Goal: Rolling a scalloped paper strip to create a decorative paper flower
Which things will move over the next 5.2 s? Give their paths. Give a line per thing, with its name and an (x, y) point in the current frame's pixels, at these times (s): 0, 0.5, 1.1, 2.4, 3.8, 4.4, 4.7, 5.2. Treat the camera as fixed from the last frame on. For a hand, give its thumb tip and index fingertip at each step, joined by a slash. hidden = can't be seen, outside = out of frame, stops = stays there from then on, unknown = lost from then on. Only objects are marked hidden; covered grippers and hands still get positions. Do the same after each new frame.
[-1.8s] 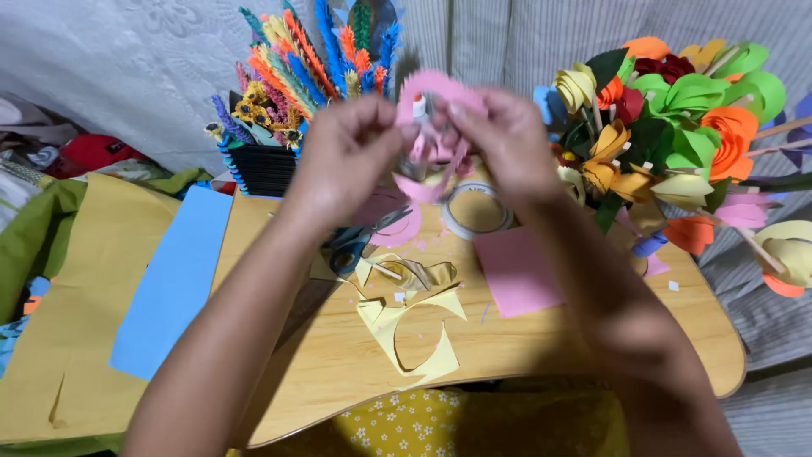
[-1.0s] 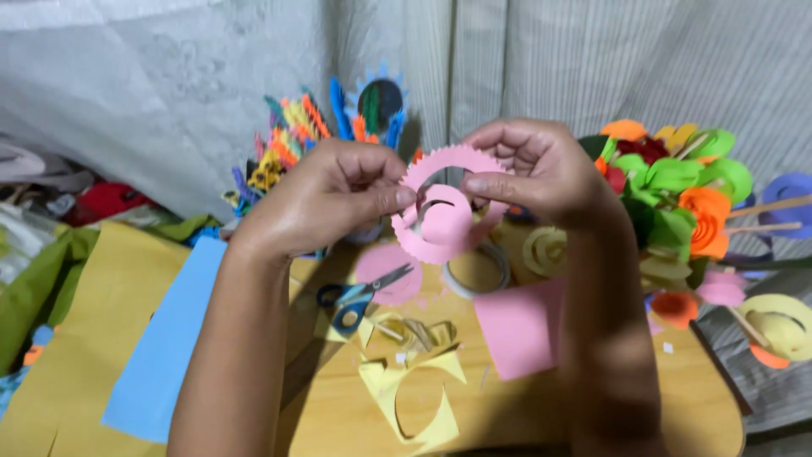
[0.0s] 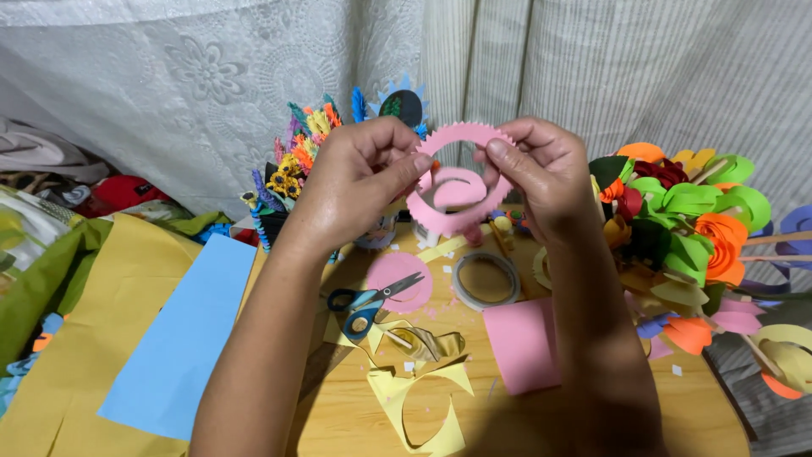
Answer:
pink scalloped paper spiral strip: (459, 182) (457, 167) (464, 184) (460, 179) (452, 216) (472, 213) (466, 204) (494, 199)
left hand: (430, 158)/(420, 170) (414, 134)/(406, 144) (425, 144)/(422, 148) (441, 174)/(437, 172) (453, 168)/(439, 160) (467, 194)/(454, 177) (456, 179)/(442, 174) (461, 178)/(451, 166)
right hand: (492, 145)/(489, 147) (464, 181)/(468, 132) (474, 168)/(487, 139) (471, 170)/(482, 150) (470, 175)/(475, 154) (491, 152)/(497, 146) (487, 171)/(497, 156) (506, 153)/(514, 146)

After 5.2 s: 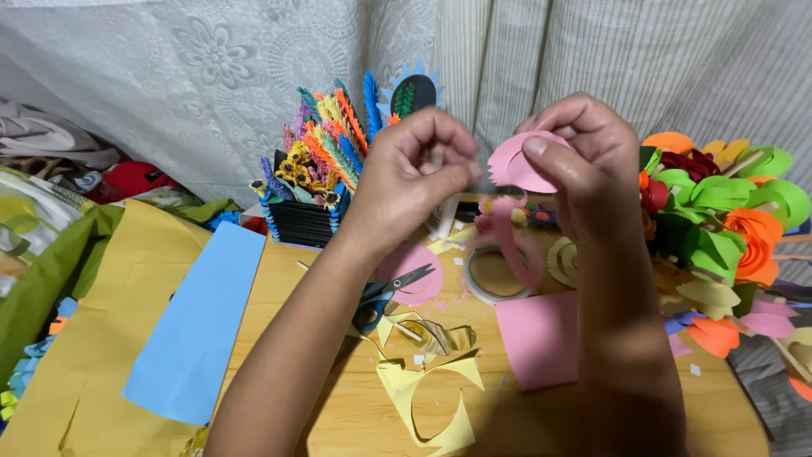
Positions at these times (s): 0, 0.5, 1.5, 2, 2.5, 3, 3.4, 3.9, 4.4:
pink scalloped paper spiral strip: (514, 190) (476, 204) (492, 181) (505, 161) (472, 209) (493, 177) (497, 174) (491, 163) (473, 166)
left hand: (480, 168)/(470, 155) (497, 183)/(478, 164) (473, 186)/(470, 133) (475, 178)/(474, 132) (475, 170)/(470, 162) (470, 165)/(464, 155) (471, 187)/(469, 172) (456, 145)/(448, 144) (472, 165)/(459, 152)
right hand: (528, 142)/(537, 135) (506, 151)/(513, 144) (509, 148)/(515, 144) (523, 136)/(535, 135) (477, 176)/(487, 156) (530, 147)/(542, 123) (520, 137)/(525, 129) (535, 138)/(546, 125) (502, 153)/(502, 154)

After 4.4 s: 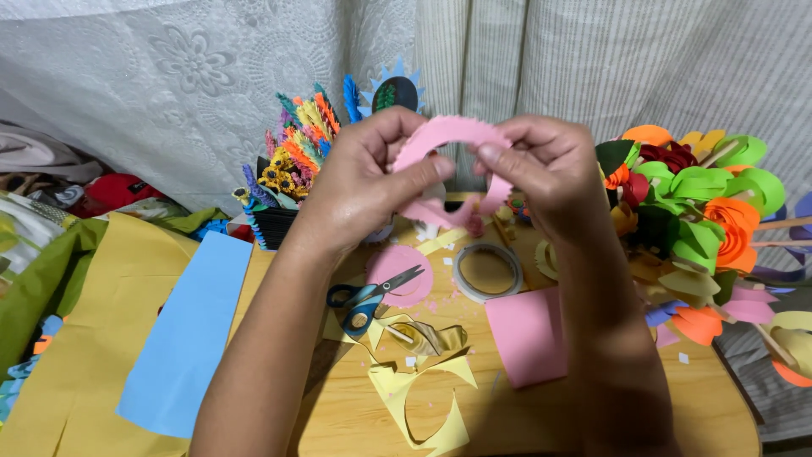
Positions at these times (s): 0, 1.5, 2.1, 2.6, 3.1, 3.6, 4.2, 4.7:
pink scalloped paper spiral strip: (452, 165) (460, 226) (441, 218) (478, 215) (483, 220) (479, 229) (477, 231) (475, 218)
left hand: (449, 165)/(436, 152) (438, 166)/(436, 168) (446, 166)/(444, 169) (438, 146)/(433, 141) (408, 125)/(398, 135) (443, 161)/(449, 153) (459, 164)/(457, 162) (448, 148)/(450, 152)
right hand: (480, 151)/(481, 152) (461, 163)/(465, 154) (459, 179)/(462, 155) (476, 151)/(480, 149) (474, 156)/(482, 154) (467, 155)/(488, 154) (463, 156)/(481, 157) (465, 182)/(469, 148)

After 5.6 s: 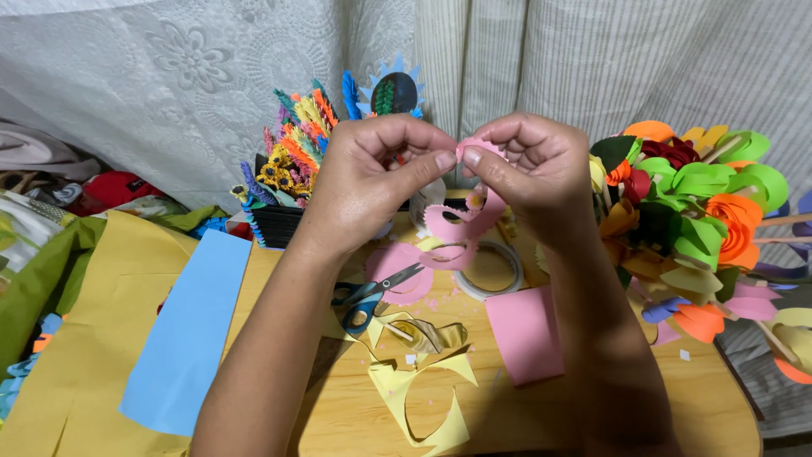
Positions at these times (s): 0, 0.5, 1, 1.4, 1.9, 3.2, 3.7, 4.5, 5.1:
pink scalloped paper spiral strip: (468, 216) (467, 218) (464, 214) (464, 217) (464, 216) (462, 222) (459, 222) (458, 219) (457, 230)
left hand: (455, 158)/(456, 154) (459, 160)/(458, 152) (453, 149)/(452, 151) (450, 145)/(452, 149) (446, 143)/(448, 147) (453, 150)/(450, 142) (451, 144)/(450, 143) (451, 147)/(442, 151) (457, 168)/(433, 167)
right hand: (466, 152)/(470, 151) (460, 155)/(471, 156) (459, 158)/(462, 143) (462, 151)/(459, 147) (464, 160)/(461, 147) (465, 162)/(457, 149) (464, 156)/(455, 149) (461, 158)/(458, 149) (459, 172)/(451, 162)

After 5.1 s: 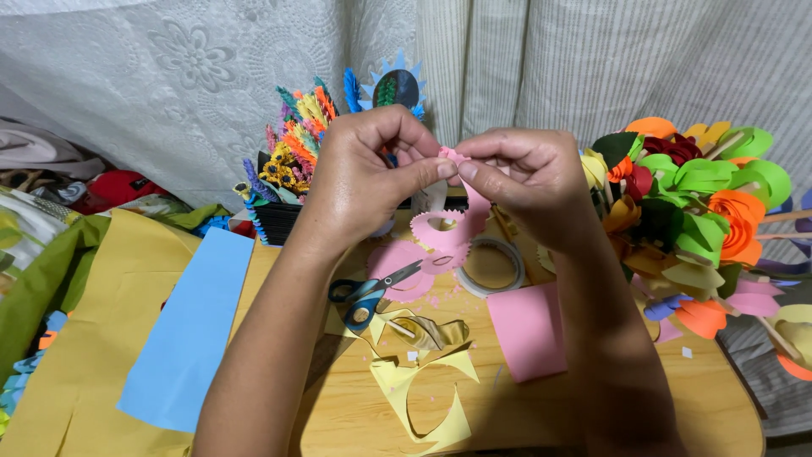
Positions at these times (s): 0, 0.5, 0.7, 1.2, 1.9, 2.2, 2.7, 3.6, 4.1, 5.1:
pink scalloped paper spiral strip: (459, 226) (457, 228) (463, 233) (476, 233) (464, 224) (456, 220) (459, 231) (462, 224) (466, 235) (451, 228)
left hand: (460, 164)/(435, 163) (458, 168)/(437, 170) (467, 182)/(444, 174) (461, 160)/(457, 164) (461, 149)/(453, 151) (457, 139)/(462, 147) (460, 150)/(448, 151) (453, 156)/(457, 151) (465, 158)/(453, 114) (472, 155)/(452, 109)
right hand: (461, 168)/(453, 159) (453, 173)/(452, 167) (455, 167)/(455, 174) (464, 159)/(469, 166) (467, 158)/(463, 150) (470, 147)/(471, 142) (467, 158)/(459, 139) (463, 180)/(467, 137) (466, 184)/(469, 143) (462, 163)/(461, 140)

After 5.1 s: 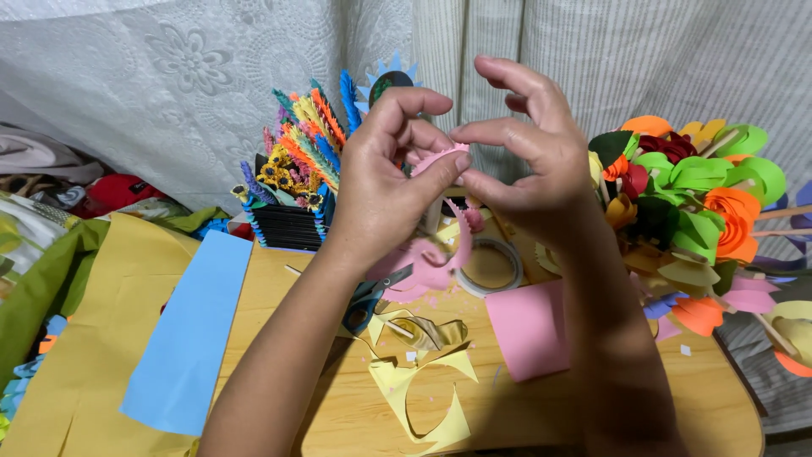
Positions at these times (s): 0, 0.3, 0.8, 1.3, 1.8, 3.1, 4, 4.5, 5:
pink scalloped paper spiral strip: (447, 228) (451, 228) (456, 245) (456, 229) (449, 222) (463, 209) (474, 209) (468, 214) (461, 210)
left hand: (467, 156)/(447, 110) (460, 154)/(442, 104) (472, 169)/(468, 105) (468, 154)/(443, 99) (458, 144)/(434, 98) (434, 146)/(444, 116) (449, 152)/(452, 131) (451, 146)/(449, 147) (453, 144)/(451, 144)
right hand: (458, 163)/(455, 140) (458, 153)/(458, 135) (464, 194)/(465, 148) (449, 165)/(466, 122) (458, 166)/(464, 130) (463, 144)/(461, 137) (475, 144)/(475, 125) (468, 148)/(463, 137) (468, 151)/(459, 133)

